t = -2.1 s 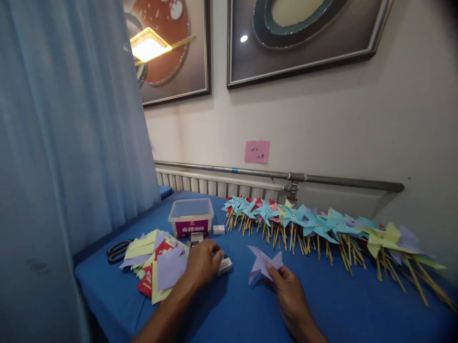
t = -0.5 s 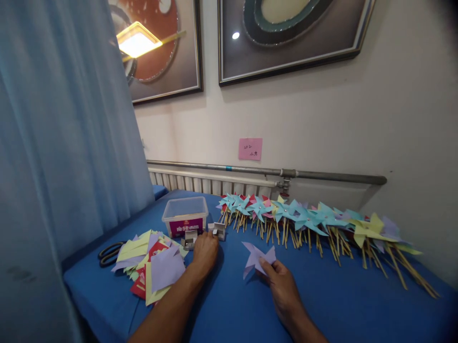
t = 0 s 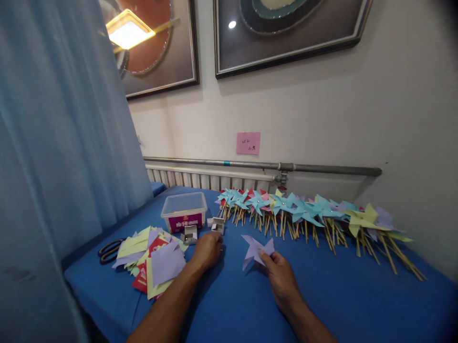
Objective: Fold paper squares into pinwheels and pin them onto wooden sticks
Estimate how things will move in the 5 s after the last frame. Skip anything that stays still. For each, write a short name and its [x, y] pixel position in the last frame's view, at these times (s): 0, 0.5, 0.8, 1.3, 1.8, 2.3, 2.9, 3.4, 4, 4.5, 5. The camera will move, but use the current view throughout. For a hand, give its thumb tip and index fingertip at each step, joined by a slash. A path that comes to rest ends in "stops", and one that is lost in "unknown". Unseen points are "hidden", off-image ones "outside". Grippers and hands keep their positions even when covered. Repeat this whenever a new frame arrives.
left hand: [217, 243]/[221, 244] [218, 246]/[220, 253] [218, 246]/[220, 253] [217, 243]/[219, 249] [229, 244]/[231, 249] [257, 249]/[256, 252] [255, 250]/[257, 254] [254, 250]/[254, 256] stops

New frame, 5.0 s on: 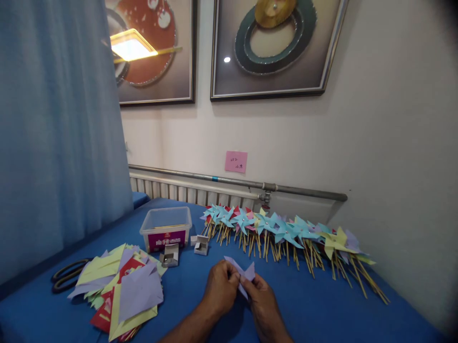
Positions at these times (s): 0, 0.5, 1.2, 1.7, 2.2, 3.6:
left hand: [234, 275]/[235, 279] [234, 275]/[235, 279] [235, 266]/[229, 268] [241, 280]/[237, 277] [241, 277]/[240, 276] [241, 278]/[241, 280]

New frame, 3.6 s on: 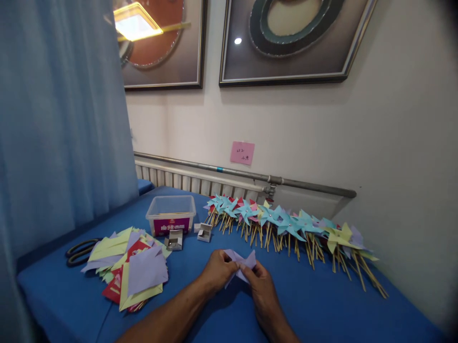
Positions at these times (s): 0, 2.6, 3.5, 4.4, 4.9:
purple paper pinwheel: [240, 264] [242, 263] [253, 255] [247, 259] [248, 259]
thin wooden stick: hidden [217, 240] [227, 246] [235, 266] hidden
left hand: [243, 265]/[244, 267] [215, 240]/[219, 249] [227, 251]/[227, 254] [233, 263]/[235, 269] [238, 263]/[234, 269]
right hand: [239, 261]/[238, 257] [244, 259]/[242, 256] [251, 256]/[255, 256] [244, 258]/[247, 256] [243, 259]/[247, 258]

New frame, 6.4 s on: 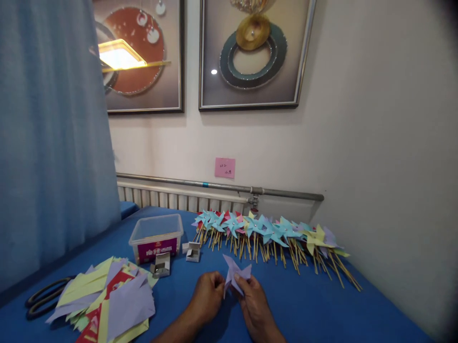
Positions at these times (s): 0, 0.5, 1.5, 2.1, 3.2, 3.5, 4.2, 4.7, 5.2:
purple paper pinwheel: [235, 274] [236, 271] [231, 269] [234, 272] [235, 270] [244, 268] [237, 254] [238, 249] [245, 245]
thin wooden stick: hidden hidden hidden hidden [219, 296] [230, 295] [228, 284] [231, 275] [237, 270]
small metal pin: hidden hidden hidden hidden hidden hidden [237, 255] [237, 251] [244, 246]
left hand: [228, 282]/[224, 290] [234, 278]/[225, 289] [230, 280]/[228, 287] [235, 277]/[227, 288] [228, 279]/[225, 286] [228, 300]/[225, 299] [231, 287]/[224, 290] [234, 283]/[225, 290] [232, 286]/[227, 296]
right hand: [234, 271]/[236, 272] [233, 271]/[236, 269] [230, 276]/[237, 273] [232, 271]/[235, 270] [239, 268]/[243, 268] [243, 266]/[249, 267] [251, 261]/[249, 267] [231, 278]/[232, 286] [231, 278]/[232, 287]

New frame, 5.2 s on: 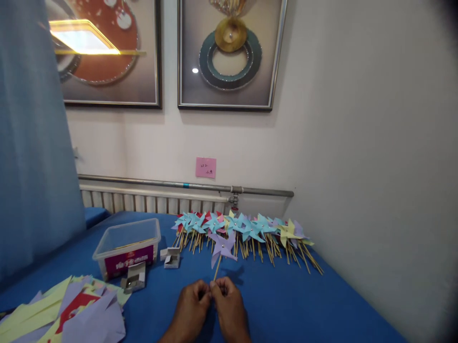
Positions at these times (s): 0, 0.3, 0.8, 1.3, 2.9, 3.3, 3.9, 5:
purple paper pinwheel: [223, 247] [235, 230] [236, 222] [231, 222] [230, 231] stops
thin wooden stick: [216, 272] [233, 254] [235, 240] [231, 239] hidden hidden hidden hidden
purple paper square with slits: [94, 323] [94, 323] [94, 323] [94, 323] [101, 317] [106, 308] outside outside
small metal pin: [223, 247] [236, 230] hidden hidden hidden hidden hidden hidden
left hand: [211, 290]/[207, 300] [211, 292]/[209, 299] [211, 297]/[210, 302] [211, 298]/[211, 304] outside/[89, 336] [66, 338]/[76, 337] outside outside
right hand: [210, 282]/[211, 290] [231, 258]/[231, 268] [235, 245]/[233, 252] [232, 245]/[230, 252] unknown

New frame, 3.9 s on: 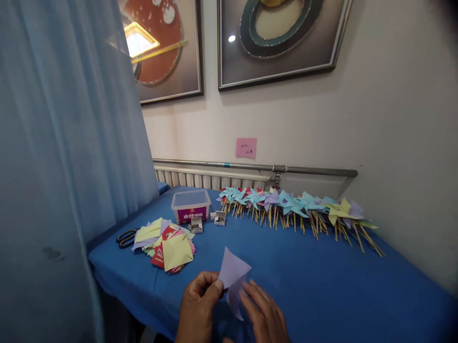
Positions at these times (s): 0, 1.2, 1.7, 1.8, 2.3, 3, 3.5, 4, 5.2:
purple paper square with slits: [233, 278] [254, 306] [255, 306] [257, 310] [250, 323] [251, 326] [246, 315] [246, 315] [251, 306]
left hand: [224, 277]/[222, 286] [228, 292]/[231, 288] [245, 296]/[235, 304] [247, 300]/[240, 306] [249, 294]/[237, 297] [247, 292]/[236, 296] [246, 293]/[235, 297] [248, 291]/[237, 293] [230, 296]/[245, 298]

